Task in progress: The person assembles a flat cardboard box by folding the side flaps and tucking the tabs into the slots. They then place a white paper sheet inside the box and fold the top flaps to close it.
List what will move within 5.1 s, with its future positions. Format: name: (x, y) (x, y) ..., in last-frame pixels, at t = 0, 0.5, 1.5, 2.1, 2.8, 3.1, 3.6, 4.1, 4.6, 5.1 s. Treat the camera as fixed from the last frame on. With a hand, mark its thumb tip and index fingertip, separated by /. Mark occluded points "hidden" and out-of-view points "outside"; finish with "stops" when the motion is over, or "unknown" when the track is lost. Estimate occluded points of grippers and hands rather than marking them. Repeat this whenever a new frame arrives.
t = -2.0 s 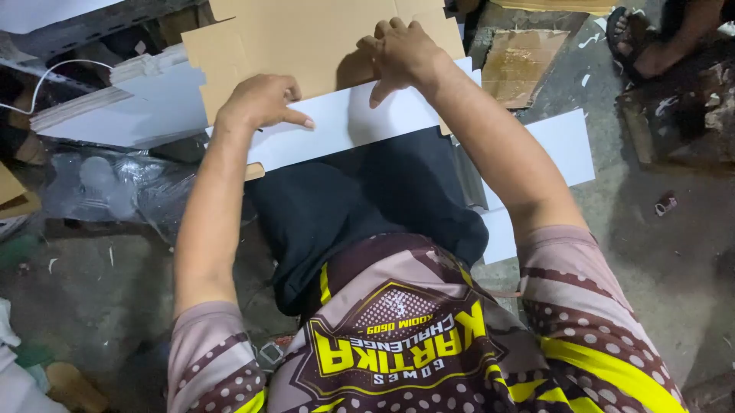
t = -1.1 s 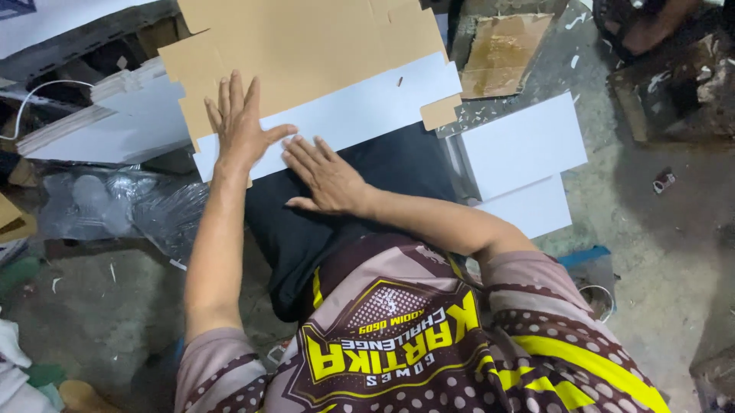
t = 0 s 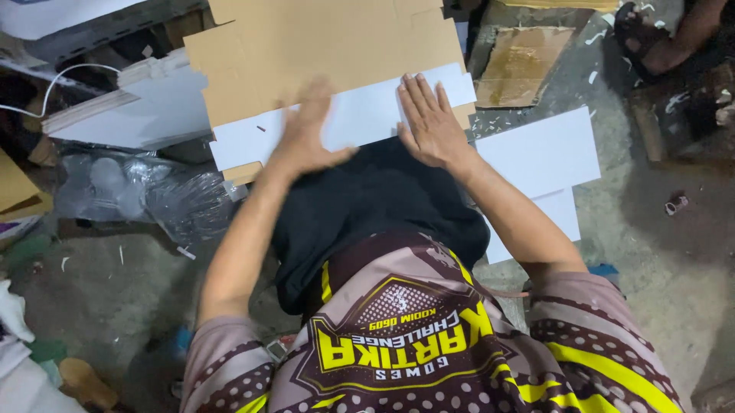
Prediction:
left hand: (352, 152)/(332, 86) (389, 121)/(391, 93) (319, 170)/(282, 118) (385, 116)/(378, 85) (407, 112)/(411, 106) (409, 117)/(413, 112) (413, 120)/(413, 74) (413, 124)/(408, 97) (401, 128)/(402, 115) (400, 126)/(403, 113)
right hand: (398, 125)/(400, 86) (398, 125)/(399, 87) (406, 122)/(408, 84) (483, 154)/(483, 125) (444, 131)/(449, 100) (425, 132)/(438, 96) (416, 126)/(412, 112) (422, 133)/(422, 101) (417, 130)/(429, 127) (422, 120)/(422, 114)

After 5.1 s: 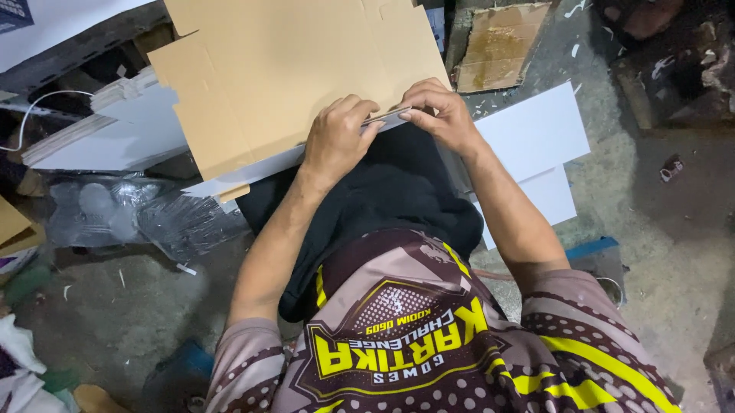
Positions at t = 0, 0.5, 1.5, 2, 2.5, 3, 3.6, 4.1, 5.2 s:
brown and white cardboard box blank: (299, 71) (299, 69) (298, 70) (299, 72) (300, 71) (294, 71) (275, 84) (285, 82) (291, 76)
left hand: (377, 123)/(378, 110) (381, 123)/(380, 119) (380, 123)/(378, 121) (378, 128)/(375, 109) (344, 142)/(338, 139) (344, 142)/(337, 143) (291, 194)/(290, 190) (263, 207)/(229, 194) (276, 194)/(252, 177)
right hand: (398, 115)/(398, 108) (403, 112)/(403, 107) (398, 127)/(413, 120) (406, 132)/(409, 116) (378, 119)/(373, 104) (421, 83)/(418, 39) (308, 148)/(294, 121) (268, 166)/(272, 163) (272, 166)/(277, 163)

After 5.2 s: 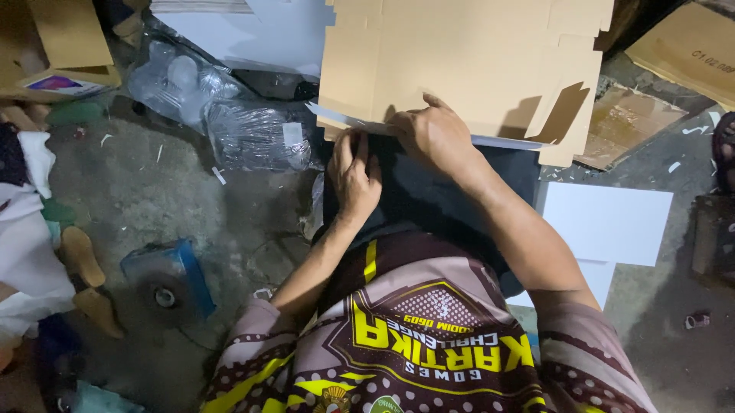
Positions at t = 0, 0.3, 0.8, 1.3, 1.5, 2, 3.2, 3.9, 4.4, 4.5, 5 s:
left hand: (376, 157)/(368, 132) (371, 158)/(356, 133) (373, 145)/(360, 123) (373, 134)/(359, 111) (374, 132)/(366, 109) (385, 123)/(374, 138) (375, 131)/(372, 134) (382, 135)/(379, 122) (373, 150)/(353, 99) (348, 139)/(329, 93) (349, 85)/(331, 57)
right hand: (393, 131)/(397, 131) (398, 129)/(395, 127) (397, 133)/(396, 131) (397, 134)/(395, 130) (397, 132)/(395, 129) (401, 115)/(400, 110) (366, 125)/(375, 123) (390, 149)/(409, 131) (377, 143)/(358, 109) (382, 137)/(360, 106) (452, 106)/(452, 82)

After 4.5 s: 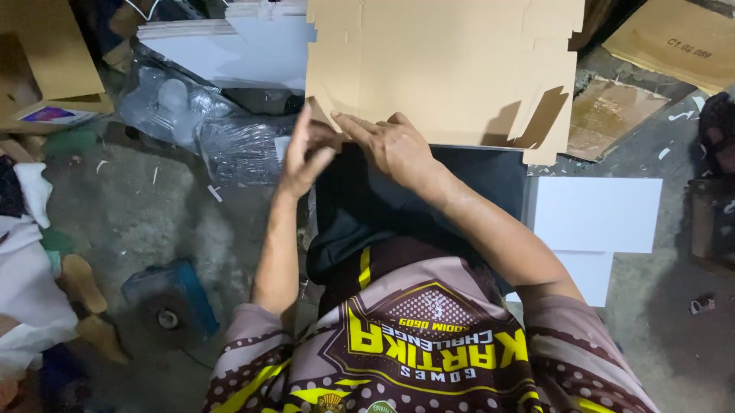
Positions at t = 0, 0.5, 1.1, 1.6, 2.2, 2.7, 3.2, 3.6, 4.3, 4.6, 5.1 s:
brown and white cardboard box blank: (441, 63) (442, 64) (447, 70) (438, 84) (443, 82) (438, 116) (438, 113) (424, 109) stops
left hand: (332, 149)/(311, 106) (331, 96)/(311, 71) (321, 119)/(316, 98) (332, 187)/(319, 166) (356, 193)/(362, 178) (344, 248)/(356, 234) (438, 183)/(421, 176) (501, 116)/(506, 101) (510, 108)/(514, 102) (514, 105)/(518, 101) (520, 98)/(514, 92)
right hand: (367, 145)/(342, 116) (430, 110)/(428, 87) (576, 129)/(590, 102) (535, 195)/(585, 182) (490, 199)/(486, 182) (497, 261)/(485, 244) (571, 102)/(561, 106) (522, 52)/(543, 44) (515, 57)/(536, 66) (517, 51)/(539, 68) (529, 39)/(519, 56)

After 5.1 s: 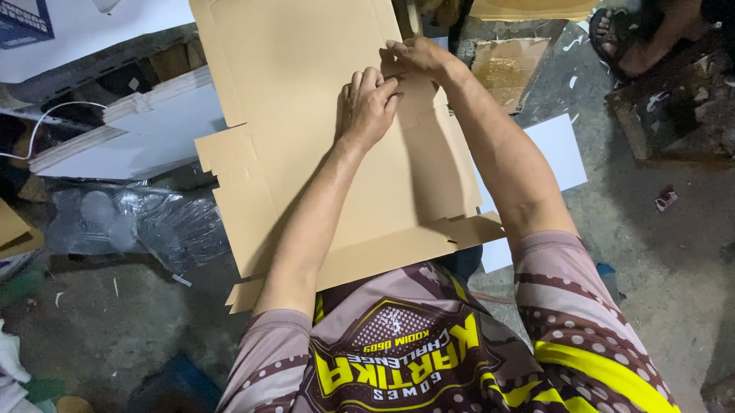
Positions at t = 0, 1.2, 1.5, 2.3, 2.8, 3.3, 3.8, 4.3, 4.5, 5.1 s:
brown and white cardboard box blank: (324, 138) (323, 137) (322, 139) (337, 144) (338, 139) (340, 133) (336, 131) (332, 135) (327, 137) (327, 140)
left hand: (400, 97)/(392, 93) (386, 88)/(393, 83) (391, 78)/(389, 78) (173, 244)/(179, 237) (162, 183)/(184, 175) (214, 130)/(215, 123) (218, 137)/(223, 123) (206, 134)/(213, 118) (197, 134)/(208, 126) (195, 125)/(212, 122)
right hand: (386, 42)/(389, 57) (388, 40)/(392, 59) (389, 43)/(396, 61) (442, 56)/(452, 43) (428, 69)/(439, 53) (282, 140)/(275, 122) (256, 139)/(246, 121) (252, 138)/(232, 120) (242, 135)/(220, 124) (244, 121)/(244, 128)

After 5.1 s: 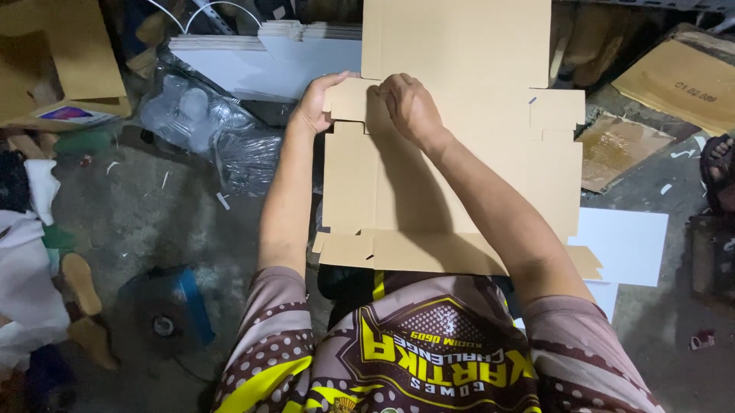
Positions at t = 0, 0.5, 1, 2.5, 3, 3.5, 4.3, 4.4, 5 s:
brown and white cardboard box blank: (451, 138) (450, 140) (446, 138) (449, 125) (445, 126) (451, 117) (455, 161) (449, 177) (441, 174)
left hand: (347, 73)/(360, 77) (321, 79)/(322, 71) (329, 78)/(331, 73) (366, 65)/(351, 52) (361, 72)/(344, 55) (364, 49)/(332, 62) (354, 119)/(365, 104) (360, 128)/(369, 115) (379, 132)/(377, 115)
right hand: (391, 89)/(386, 95) (554, 93)/(555, 85) (629, 137)/(627, 129) (579, 79)/(603, 60) (567, 58)/(573, 56) (578, 67)/(582, 48) (545, 158)/(551, 131) (567, 141)/(542, 130) (539, 150)/(521, 134)

